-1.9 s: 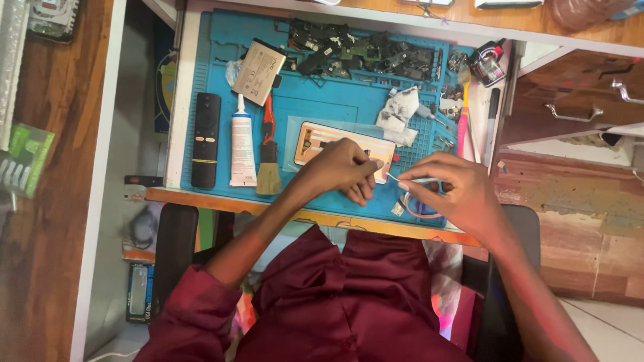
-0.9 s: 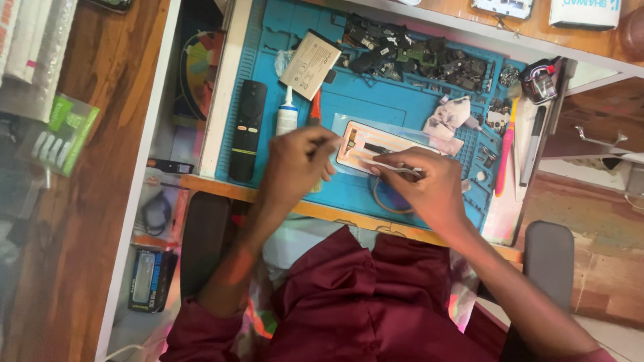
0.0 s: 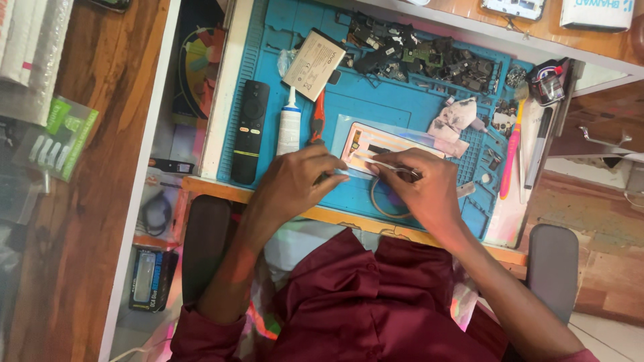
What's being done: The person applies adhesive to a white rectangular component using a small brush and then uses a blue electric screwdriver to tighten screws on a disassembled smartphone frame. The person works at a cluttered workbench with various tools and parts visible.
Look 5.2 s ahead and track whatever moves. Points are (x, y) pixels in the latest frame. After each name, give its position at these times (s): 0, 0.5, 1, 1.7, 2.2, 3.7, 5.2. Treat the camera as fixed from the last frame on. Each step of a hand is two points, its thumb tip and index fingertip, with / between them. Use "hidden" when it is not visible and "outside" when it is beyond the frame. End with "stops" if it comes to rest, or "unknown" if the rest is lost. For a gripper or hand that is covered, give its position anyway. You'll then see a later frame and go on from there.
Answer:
thin adhesive tape roll: (395, 195) (398, 195) (398, 195) (396, 194) (398, 196) (418, 197) (434, 202)
left hand: (344, 180)/(343, 166) (318, 153)/(334, 144) (346, 184)/(341, 166) (348, 179)/(354, 163) (348, 177)/(354, 160) (345, 171)/(352, 155) (358, 171)/(360, 153)
right hand: (377, 169)/(379, 156) (382, 168)/(380, 155) (378, 168)/(381, 156) (378, 170)/(379, 155) (379, 170)/(381, 156) (400, 188)/(392, 170) (422, 194)/(409, 175)

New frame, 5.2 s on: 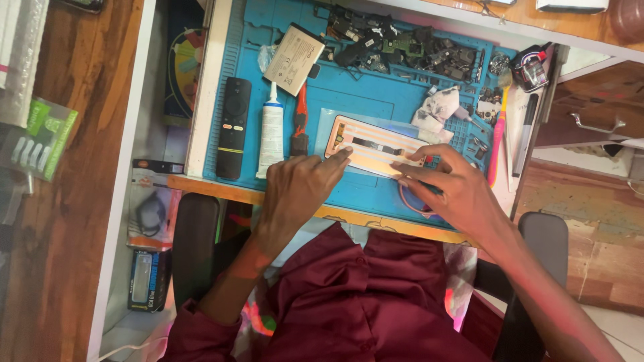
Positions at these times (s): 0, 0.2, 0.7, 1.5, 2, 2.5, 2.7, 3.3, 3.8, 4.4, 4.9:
thin adhesive tape roll: (421, 193) (421, 193) (424, 194) (448, 205) (452, 204) (457, 206) (456, 205) (455, 205) (456, 204) (454, 210) (462, 202)
left hand: (344, 166)/(346, 148) (345, 165)/(345, 147) (344, 167)/(347, 147) (345, 164)/(346, 149) (344, 164)/(345, 147) (410, 182)/(391, 185) (418, 172)/(398, 185) (422, 173)/(402, 190) (464, 165)/(487, 145) (469, 221)/(487, 131) (475, 216)/(469, 123)
right hand: (408, 186)/(394, 167) (408, 187)/(394, 167) (410, 189)/(396, 169) (424, 191)/(413, 173) (431, 193)/(421, 175) (442, 182)/(442, 167) (443, 180)/(443, 170) (440, 184)/(442, 176) (447, 185)/(448, 169) stops

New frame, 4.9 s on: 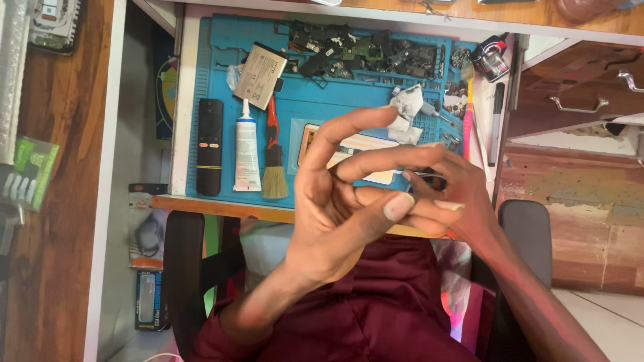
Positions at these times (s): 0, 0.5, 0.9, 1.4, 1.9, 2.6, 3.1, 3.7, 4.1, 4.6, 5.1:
thin adhesive tape roll: (429, 193) (428, 197) (427, 195) (427, 192) hidden hidden (425, 199) (425, 198) (421, 199) stops
left hand: (395, 201)/(379, 114) (391, 212)/(390, 134) (414, 221)/(410, 165) (426, 232)/(425, 184) (397, 218)/(409, 174) (410, 206)/(415, 170) (397, 175)/(396, 154) (388, 174)/(378, 184) stops
right hand: (410, 179)/(411, 162) (414, 175)/(407, 160) (415, 191)/(415, 171) (411, 186)/(409, 168) (408, 202)/(407, 176) (406, 191)/(412, 179) (409, 178)/(411, 165) (408, 178)/(409, 168) (405, 181)/(406, 171) (401, 185)/(403, 177) (402, 194)/(405, 185)

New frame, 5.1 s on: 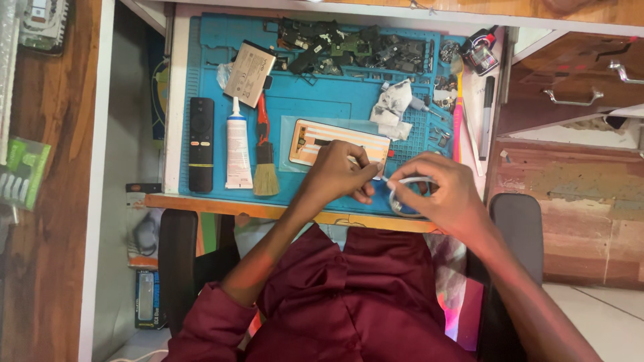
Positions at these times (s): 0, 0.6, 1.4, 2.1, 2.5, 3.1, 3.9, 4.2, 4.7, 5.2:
thin adhesive tape roll: (411, 197) (378, 194) (333, 186) (332, 184) (332, 185) (333, 185) (332, 185) (333, 186) (328, 185) (348, 186)
left hand: (379, 169)/(370, 178) (344, 178)/(345, 183) (275, 160)/(273, 154) (282, 168)/(282, 162) (284, 169)/(284, 161) (283, 168)/(284, 161) (283, 167)/(282, 158) (288, 170)/(291, 153) stops
right hand: (392, 187)/(396, 178) (359, 185)/(359, 174) (307, 163)/(307, 151) (305, 164)/(302, 150) (304, 166)/(303, 152) (305, 166)/(304, 152) (306, 165)/(303, 151) (307, 164)/(304, 150) (303, 167)/(300, 146) (335, 180)/(319, 164)

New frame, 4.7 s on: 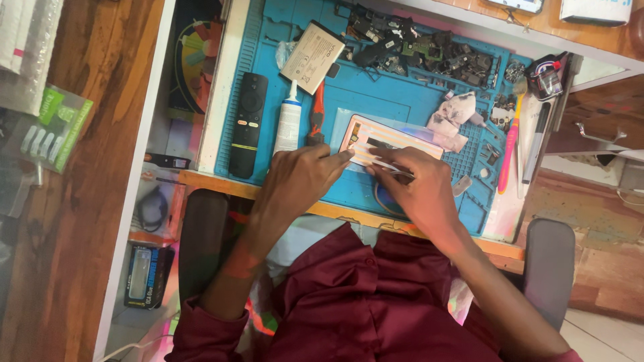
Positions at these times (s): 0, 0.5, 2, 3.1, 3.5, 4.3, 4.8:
thin adhesive tape roll: (396, 193) (408, 196) (409, 193) (434, 202) (436, 202) (435, 204) (458, 206)
left hand: (347, 165)/(349, 151) (343, 164)/(346, 153) (363, 179)/(367, 156) (360, 172)/(362, 155) (361, 171)/(362, 156) (389, 193)/(392, 161) (382, 187)/(395, 160)
right hand: (371, 169)/(372, 148) (393, 187)/(381, 168) (391, 183)/(381, 167) (417, 196)/(409, 178) (418, 195)/(410, 178) (419, 197)/(412, 183) (439, 203)/(431, 184)

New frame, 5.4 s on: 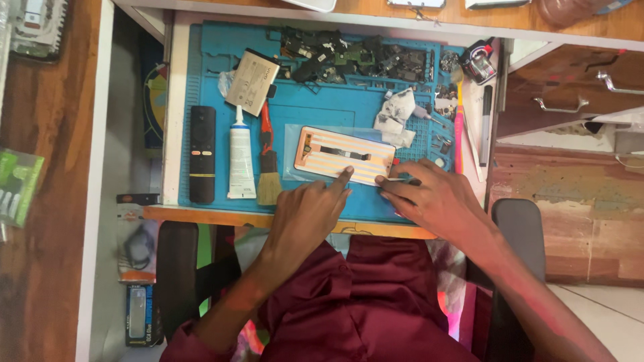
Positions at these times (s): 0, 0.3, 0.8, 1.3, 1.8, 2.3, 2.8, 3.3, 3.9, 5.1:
thin adhesive tape roll: (413, 201) (412, 205) (416, 206) (417, 206) (415, 208) (414, 209) (417, 210) (429, 199) (428, 197) (428, 191)
copper-backed phone display with white tape stripes: (345, 156) (345, 156) (345, 156) (345, 156) (345, 156) (345, 156) (345, 156) (345, 156) (345, 156) (326, 135)
left hand: (347, 197)/(347, 169) (372, 186)/(352, 194) (376, 179)/(358, 202) (388, 184)/(371, 202) (386, 183)/(373, 201) (385, 183)/(370, 200) (383, 183)/(368, 198) (386, 181)/(369, 197) (361, 195)/(355, 139) (319, 143)/(310, 122)
right hand: (393, 201)/(385, 186) (391, 193)/(392, 180) (397, 188)/(401, 180) (400, 187)/(403, 175) (398, 189)/(400, 176) (397, 192)/(399, 178) (400, 195)/(399, 183) (416, 174)/(420, 166) (412, 175)/(418, 163) (416, 173)/(421, 156)

